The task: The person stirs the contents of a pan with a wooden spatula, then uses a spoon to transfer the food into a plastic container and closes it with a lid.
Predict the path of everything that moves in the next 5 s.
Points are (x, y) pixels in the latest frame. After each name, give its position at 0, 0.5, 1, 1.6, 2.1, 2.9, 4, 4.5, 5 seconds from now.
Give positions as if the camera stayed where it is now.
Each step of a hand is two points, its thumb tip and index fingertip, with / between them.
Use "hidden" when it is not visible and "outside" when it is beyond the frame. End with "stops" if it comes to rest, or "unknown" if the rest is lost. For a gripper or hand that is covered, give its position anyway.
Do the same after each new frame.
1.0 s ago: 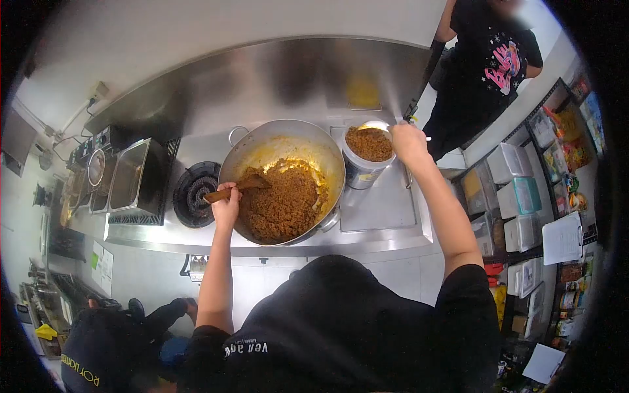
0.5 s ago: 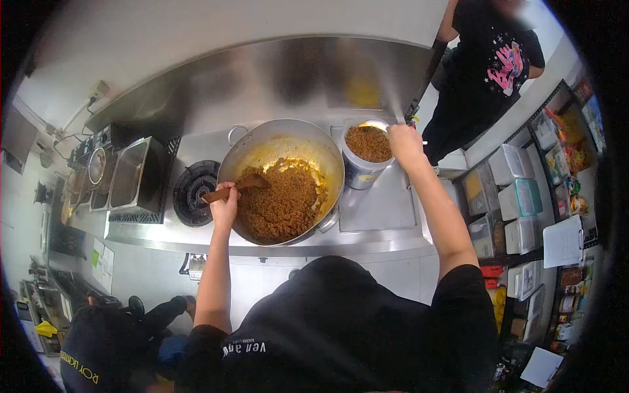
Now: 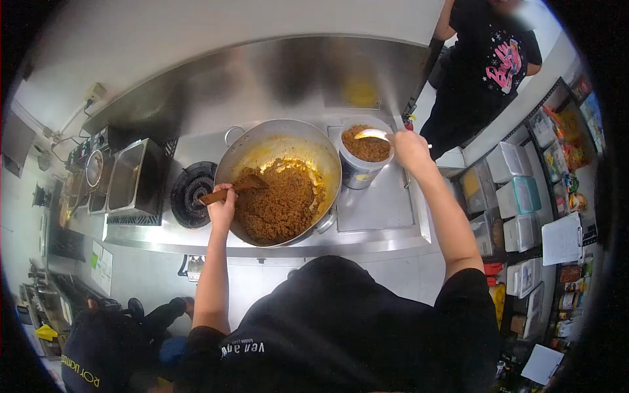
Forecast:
wooden spatula: (235, 188) (235, 188) (235, 188) (235, 188) (235, 188) (241, 172) (235, 173) stops
white plastic serving spoon: (379, 135) (383, 148) (391, 139) (384, 129) (387, 125) (319, 173) (300, 207) stops
left hand: (230, 187)/(230, 185) (231, 187)/(230, 185) (231, 187)/(230, 185) (230, 187)/(229, 185) (231, 187)/(229, 185) (237, 176)/(235, 170) (220, 187)/(206, 182) (191, 202)/(176, 199) (396, 187)/(382, 166)
right hand: (394, 140)/(393, 142) (402, 141)/(402, 143) (401, 131)/(401, 131) (394, 124)/(394, 122) (396, 124)/(396, 123) (322, 180)/(324, 179) (318, 197)/(315, 191) (406, 160)/(405, 156) (377, 138)/(376, 135)

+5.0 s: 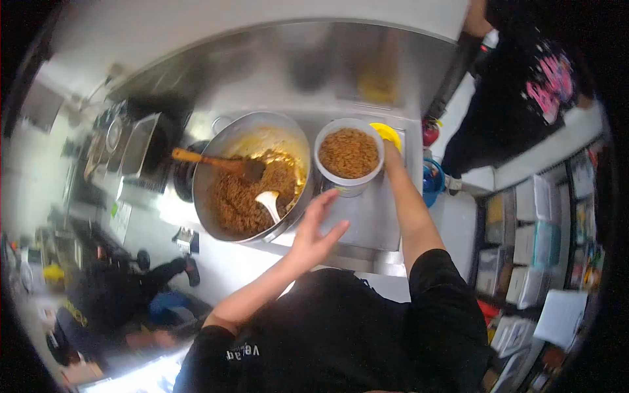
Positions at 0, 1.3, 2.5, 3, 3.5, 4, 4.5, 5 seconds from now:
white plastic container: (349, 158) (338, 208) (338, 227) (338, 228) (337, 229) (342, 228) (342, 227) (339, 223)
yellow round lid: (387, 136) (353, 196) (343, 202) (346, 201) (342, 203) (348, 199) stops
left hand: (342, 221)/(333, 191) (319, 214)/(321, 211) (311, 210)/(321, 208) (308, 209)/(318, 208) (308, 209)/(319, 208) (316, 209)/(322, 210) (328, 217)/(311, 198) (351, 233)/(316, 186)
right hand: (378, 143)/(378, 140) (358, 192)/(354, 174) (344, 199)/(340, 181) (353, 197)/(351, 180) (331, 200)/(352, 192) (333, 197)/(352, 190) (335, 191)/(348, 186) (332, 196)/(338, 187)

